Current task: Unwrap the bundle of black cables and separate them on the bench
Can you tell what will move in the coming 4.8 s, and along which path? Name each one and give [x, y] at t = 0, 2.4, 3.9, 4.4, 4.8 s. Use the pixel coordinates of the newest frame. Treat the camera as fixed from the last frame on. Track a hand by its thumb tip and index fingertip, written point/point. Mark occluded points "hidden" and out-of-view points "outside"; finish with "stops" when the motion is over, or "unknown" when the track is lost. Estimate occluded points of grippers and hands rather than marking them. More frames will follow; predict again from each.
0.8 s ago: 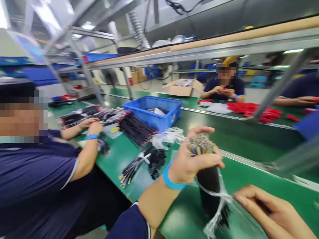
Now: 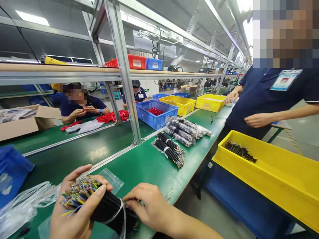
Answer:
bundle of black cables: [101, 204] [83, 219] [93, 212] [109, 198] [112, 200]
clear plastic wrapping strip: [121, 211] [123, 214] [112, 215] [121, 211] [123, 215]
left hand: [108, 180]/[90, 167] [92, 188]/[82, 173] [108, 189]/[98, 171] [122, 188]/[112, 169] [125, 196]/[119, 169]
right hand: [123, 203]/[121, 201] outside [124, 203]/[120, 202] [127, 195]/[122, 195] [125, 207]/[124, 207]

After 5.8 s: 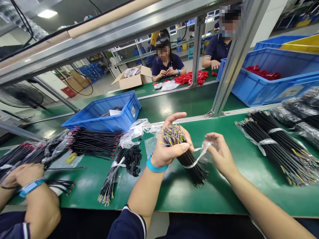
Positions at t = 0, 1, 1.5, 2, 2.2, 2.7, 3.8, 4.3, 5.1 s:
bundle of black cables: [185, 155] [166, 153] [161, 167] [200, 154] [200, 163] [203, 176] [212, 169] [208, 171] [200, 173]
clear plastic wrapping strip: [202, 153] [211, 158] [210, 169] [208, 183] [209, 188] [224, 194] [244, 168] [196, 159] [181, 148]
left hand: [193, 144]/[184, 115] [141, 130]/[136, 105] [182, 161]/[166, 120] [230, 162]/[191, 119] [215, 171]/[199, 145] [192, 174]/[189, 151] [204, 183]/[193, 157] [201, 182]/[193, 160] [188, 158]/[171, 126]
right hand: [204, 141]/[207, 135] [209, 148]/[209, 137] unknown

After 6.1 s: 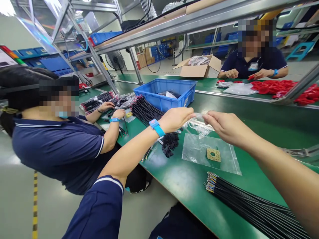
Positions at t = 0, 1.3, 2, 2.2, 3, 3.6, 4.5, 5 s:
clear plastic wrapping strip: [198, 121] [183, 115] hidden hidden hidden hidden hidden hidden
bunch of clear plastic strips: [195, 126] [179, 109] [189, 104] [192, 105] [205, 111] [220, 147] [196, 131] [240, 203]
left hand: [196, 115]/[189, 119] [177, 108]/[175, 108] [185, 112]/[187, 110] [190, 115]/[190, 112] [203, 121]/[204, 117] [218, 158]/[200, 152] [209, 125]/[199, 133] [225, 188]/[230, 177]
right hand: [202, 116]/[205, 125] [179, 119]/[181, 115] [194, 102]/[195, 99] [216, 90]/[216, 84] [225, 123]/[220, 123] [259, 123]/[240, 108] [229, 158]/[224, 161] [220, 157]/[225, 167]

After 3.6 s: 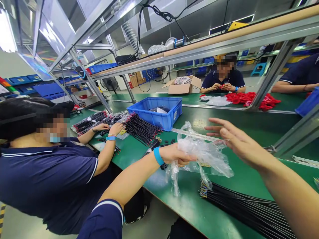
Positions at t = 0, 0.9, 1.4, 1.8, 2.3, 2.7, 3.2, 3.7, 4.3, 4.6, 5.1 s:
bunch of clear plastic strips: [200, 151] [183, 141] [222, 198] [206, 154] [209, 152] [212, 162] [213, 164] [208, 161] [210, 164] stops
left hand: [197, 159]/[187, 158] [192, 134]/[186, 142] [211, 188]/[212, 175] [206, 159]/[199, 162] [210, 156]/[213, 155] [211, 172]/[215, 174] [226, 177]/[214, 180] [218, 171]/[216, 176] [209, 175]/[217, 179] [208, 177]/[217, 182] [216, 174]/[220, 183]
right hand: [221, 129]/[211, 119] [212, 161]/[210, 165] [201, 159]/[208, 168] [211, 160]/[207, 172] [209, 168]/[201, 165] [213, 179]/[202, 181] [220, 174]/[218, 173] [215, 188]/[206, 185] [210, 183]/[205, 182] [216, 184]/[212, 183] [213, 182]/[210, 180]

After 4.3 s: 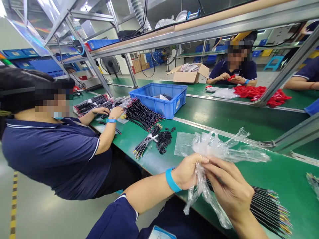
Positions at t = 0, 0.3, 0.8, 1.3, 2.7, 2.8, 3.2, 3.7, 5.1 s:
bunch of clear plastic strips: [209, 150] [208, 152] [210, 151] [206, 151] [210, 182] [212, 186] [201, 148] [186, 135] [197, 142]
left hand: [207, 160]/[215, 164] [206, 162]/[214, 166] [215, 158]/[217, 167] [207, 160]/[209, 165] [215, 181]/[212, 178] [215, 195]/[199, 183] [200, 141]/[200, 155] [192, 133]/[193, 140] unknown
right hand: [207, 167]/[203, 165] [213, 168]/[209, 167] [210, 166]/[208, 164] [211, 165]/[210, 165] [212, 166]/[207, 163] [207, 162]/[205, 165] [199, 165]/[197, 147] [193, 170]/[189, 166] [213, 171]/[212, 171]

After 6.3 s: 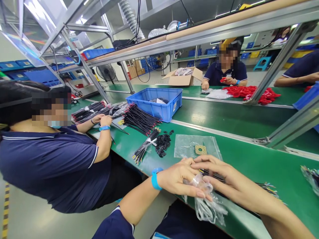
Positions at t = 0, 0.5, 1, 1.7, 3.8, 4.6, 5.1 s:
bundle of black cables: [249, 189] [249, 189] [249, 189] [249, 189] [239, 186] [237, 190] [246, 197]
bunch of clear plastic strips: [205, 197] [208, 198] [197, 185] [195, 185] [177, 118] [178, 121] [178, 121]
left hand: [209, 199]/[211, 203] [211, 198]/[204, 200] [197, 179]/[201, 181] [197, 177]/[190, 164] [180, 126]/[181, 121] [218, 190]/[213, 168] [215, 186]/[205, 164]
right hand: [205, 176]/[194, 166] [206, 181]/[211, 190] [203, 186]/[201, 182] [202, 177]/[198, 171] [246, 208]/[251, 181] [229, 193]/[235, 178] [240, 199]/[242, 181]

